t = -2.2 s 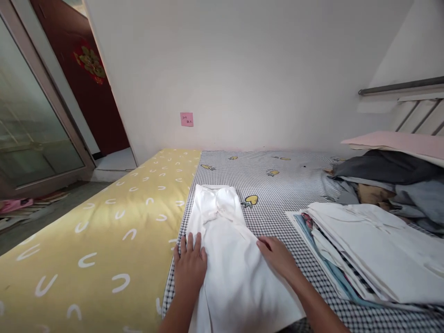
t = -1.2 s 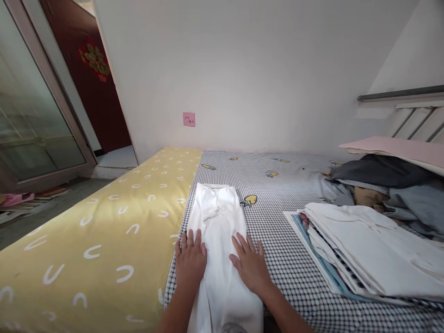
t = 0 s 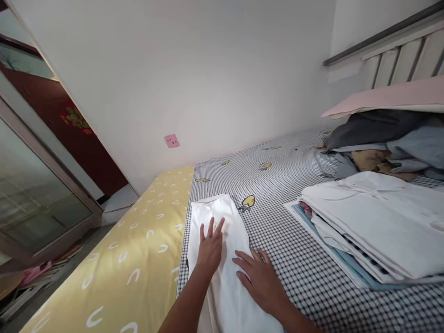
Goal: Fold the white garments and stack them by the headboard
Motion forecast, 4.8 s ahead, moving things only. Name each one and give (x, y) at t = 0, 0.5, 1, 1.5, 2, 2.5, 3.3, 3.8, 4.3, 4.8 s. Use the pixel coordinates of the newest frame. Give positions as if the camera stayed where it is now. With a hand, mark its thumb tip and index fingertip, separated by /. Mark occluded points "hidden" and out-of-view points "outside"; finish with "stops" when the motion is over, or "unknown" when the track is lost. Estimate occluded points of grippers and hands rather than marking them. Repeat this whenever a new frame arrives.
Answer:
white garment: (225, 259) (226, 261) (226, 282) (225, 286) (225, 283) stops
left hand: (217, 241)/(224, 236) (213, 248)/(220, 236) (209, 311)/(223, 291) outside/(193, 319) outside/(204, 315) outside/(203, 310) outside/(203, 309) outside/(203, 309) stops
right hand: (238, 270)/(230, 260) (238, 269)/(231, 260) (244, 280)/(235, 264) (295, 315)/(257, 301) (288, 320)/(252, 313) (273, 316)/(248, 309) (272, 317)/(251, 305) stops

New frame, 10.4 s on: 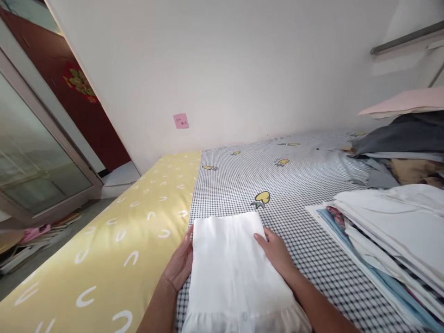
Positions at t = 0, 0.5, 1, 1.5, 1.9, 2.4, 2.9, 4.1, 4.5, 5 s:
right hand: (255, 234)/(253, 233) (257, 230)/(256, 211) (229, 258)/(225, 241) (231, 256)/(227, 241) (231, 256)/(226, 241) (230, 256)/(225, 241) (230, 255)/(224, 240) (230, 255)/(224, 241) (232, 255)/(224, 241) (253, 233)/(248, 221)

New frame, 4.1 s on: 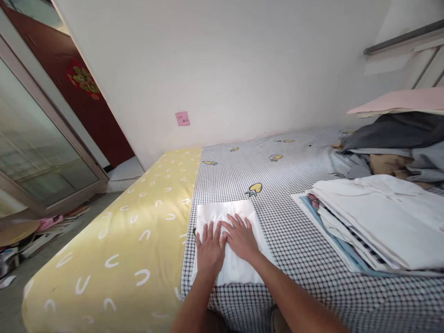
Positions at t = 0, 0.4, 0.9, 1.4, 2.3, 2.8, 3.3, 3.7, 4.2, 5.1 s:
left hand: (224, 235)/(220, 223) (224, 236)/(220, 224) (224, 237)/(220, 224) (224, 237)/(220, 225) (227, 239)/(222, 225) (227, 239)/(226, 226) stops
right hand: (226, 232)/(221, 222) (228, 232)/(222, 222) (245, 214)/(242, 206) (271, 229)/(263, 224) (271, 230)/(264, 223) (269, 230)/(260, 221) (267, 231)/(254, 220) (264, 230)/(256, 224) (259, 234)/(252, 219) (238, 237)/(238, 225)

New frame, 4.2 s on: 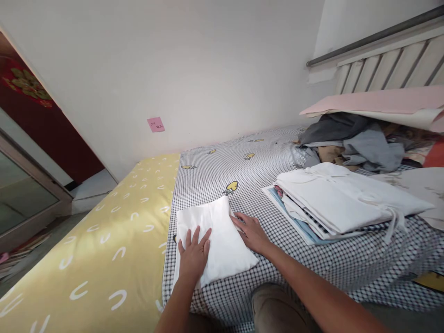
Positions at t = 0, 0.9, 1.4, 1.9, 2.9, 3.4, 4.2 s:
right hand: (236, 230)/(229, 217) (218, 237)/(218, 226) (227, 217)/(225, 203) unknown

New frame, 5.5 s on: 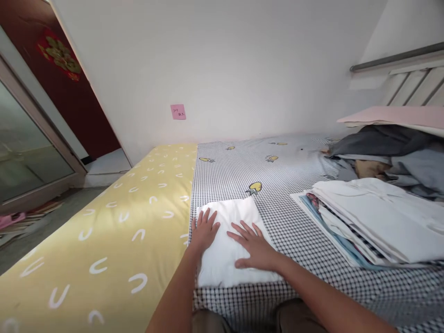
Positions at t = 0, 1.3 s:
left hand: (216, 224)/(215, 214) (185, 247)/(179, 233)

